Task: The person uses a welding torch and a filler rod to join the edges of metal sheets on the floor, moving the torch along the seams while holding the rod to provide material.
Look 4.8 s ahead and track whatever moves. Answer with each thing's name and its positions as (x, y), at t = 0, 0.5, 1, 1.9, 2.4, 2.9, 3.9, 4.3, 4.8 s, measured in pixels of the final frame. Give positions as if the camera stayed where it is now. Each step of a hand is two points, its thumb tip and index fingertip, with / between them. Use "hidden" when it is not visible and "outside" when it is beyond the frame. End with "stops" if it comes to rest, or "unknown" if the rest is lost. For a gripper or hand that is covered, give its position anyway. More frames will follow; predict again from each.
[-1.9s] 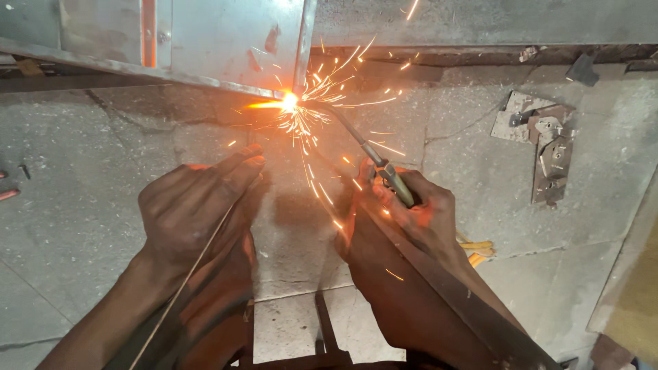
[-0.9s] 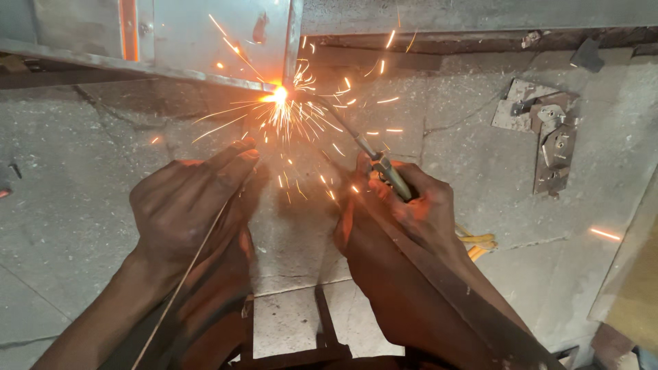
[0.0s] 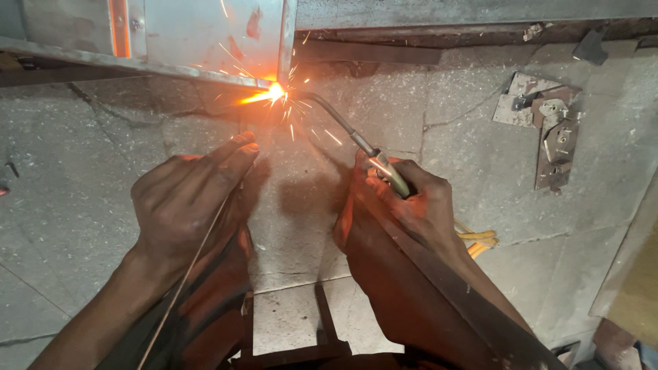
left hand: (254, 167)/(251, 149) (250, 169)/(247, 148) (247, 175)/(245, 158) (250, 175)/(247, 159) (255, 175)/(249, 158) (255, 175)/(249, 158) (242, 169)/(252, 153) stops
right hand: (372, 182)/(381, 161) (376, 191)/(388, 182) (377, 186)/(387, 178) (374, 188)/(389, 180) (372, 189)/(385, 179) (369, 190)/(383, 180) (369, 189)/(381, 180) (368, 189)/(380, 179) (371, 190)/(382, 185)

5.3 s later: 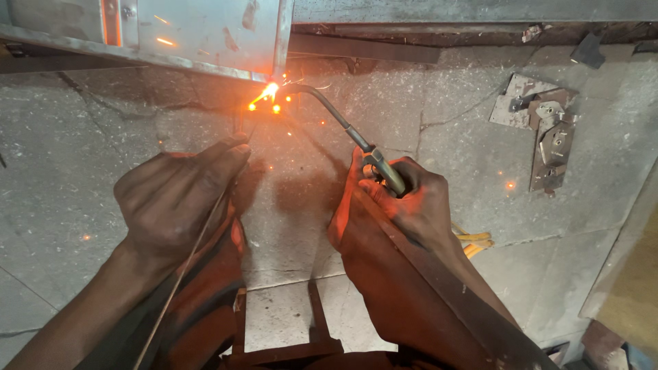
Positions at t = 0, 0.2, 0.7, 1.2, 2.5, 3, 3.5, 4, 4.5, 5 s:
gas welding torch: (368, 150) (369, 150) (367, 151) (365, 151) (539, 136) (471, 140) (394, 158) (415, 142) (410, 147) (408, 149)
thin filler rod: (203, 230) (204, 230) (206, 229) (207, 227) outside outside (36, 145) (18, 162) (28, 170) (21, 175)
left hand: (239, 163)/(242, 146) (235, 164)/(242, 146) (229, 159)/(244, 144) (230, 158)/(247, 145) outside outside (120, 135)/(124, 111) (121, 140)/(119, 116) (132, 143)/(134, 119) (139, 142)/(144, 121)
right hand: (364, 186)/(376, 178) (363, 186)/(376, 178) (363, 185)/(376, 177) (362, 184)/(375, 177) (518, 179)/(535, 151) (461, 177)/(462, 158) (394, 188)/(399, 180) (408, 186)/(426, 182) (405, 185)/(421, 180) (407, 180)/(413, 174)

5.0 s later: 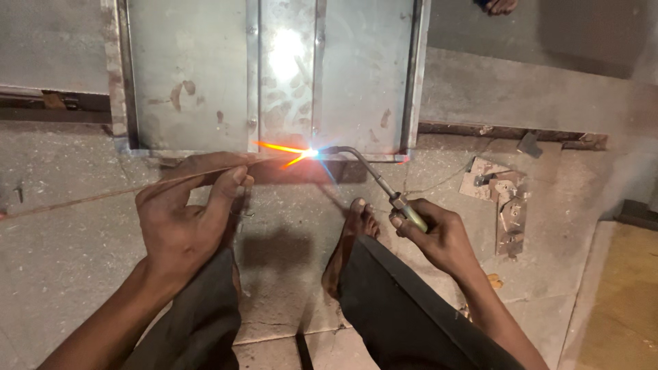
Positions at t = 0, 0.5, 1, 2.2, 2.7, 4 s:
thin filler rod: (164, 183) (216, 146) (163, 179) (174, 179) (180, 179) (180, 180)
left hand: (236, 170)/(240, 158) (232, 136)/(237, 130) (235, 172)/(239, 153) (245, 169)/(250, 155) stops

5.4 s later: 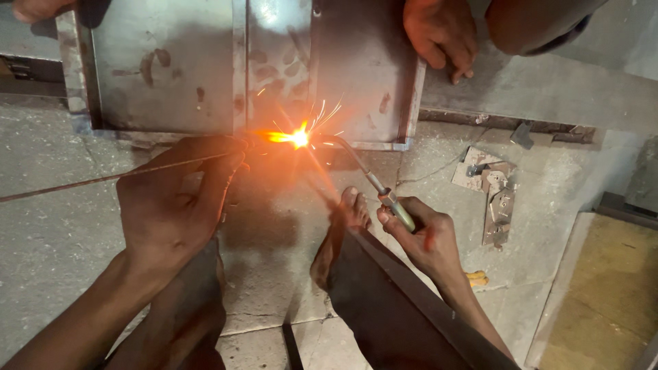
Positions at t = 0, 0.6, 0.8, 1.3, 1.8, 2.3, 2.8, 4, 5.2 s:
gas welding torch: (385, 193) (385, 194) (385, 194) (384, 194) (383, 193) (382, 192) (381, 193) (369, 190) (370, 190)
thin filler rod: (154, 169) (152, 167) (152, 165) (153, 165) (151, 162) (147, 162) (145, 161) (98, 161) (104, 152)
left hand: (231, 153)/(233, 139) (229, 152)/(234, 135) (230, 154)/(237, 135) (231, 154)/(234, 136) (232, 155)/(240, 138) (230, 154)/(238, 140) (229, 153)/(238, 139) (191, 151)/(193, 137) (201, 147)/(202, 136)
right hand: (383, 217)/(386, 199) (383, 218)/(387, 201) (383, 217)/(387, 202) (383, 218)/(386, 201) (381, 217)/(385, 201) (381, 216)/(385, 201) (379, 216)/(383, 201) (367, 215)/(370, 201) (365, 216)/(371, 203)

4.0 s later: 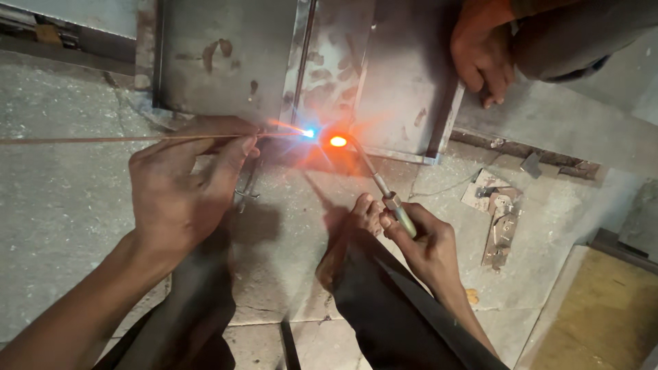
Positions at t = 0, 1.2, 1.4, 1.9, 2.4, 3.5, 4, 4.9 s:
thin filler rod: (154, 138) (160, 129) (161, 129) (159, 129) (160, 128) (165, 118) stops

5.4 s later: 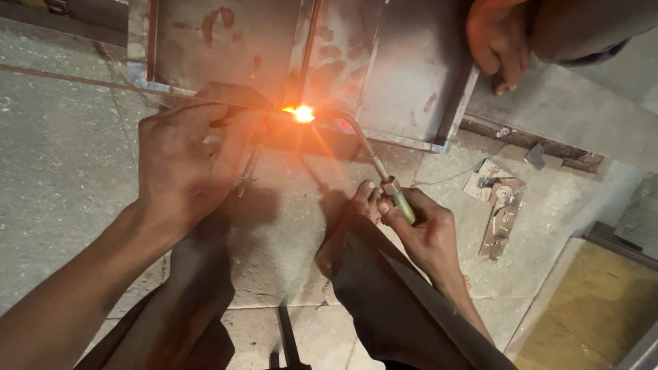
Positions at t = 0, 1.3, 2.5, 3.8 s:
gas welding torch: (388, 181) (384, 180) (382, 180) (425, 125)
left hand: (244, 114)/(257, 103) (244, 110)/(256, 102) (251, 112)/(266, 102) outside
right hand: (382, 207)/(386, 192) (379, 208)/(385, 196) (377, 206)/(383, 193) (416, 162)/(425, 151)

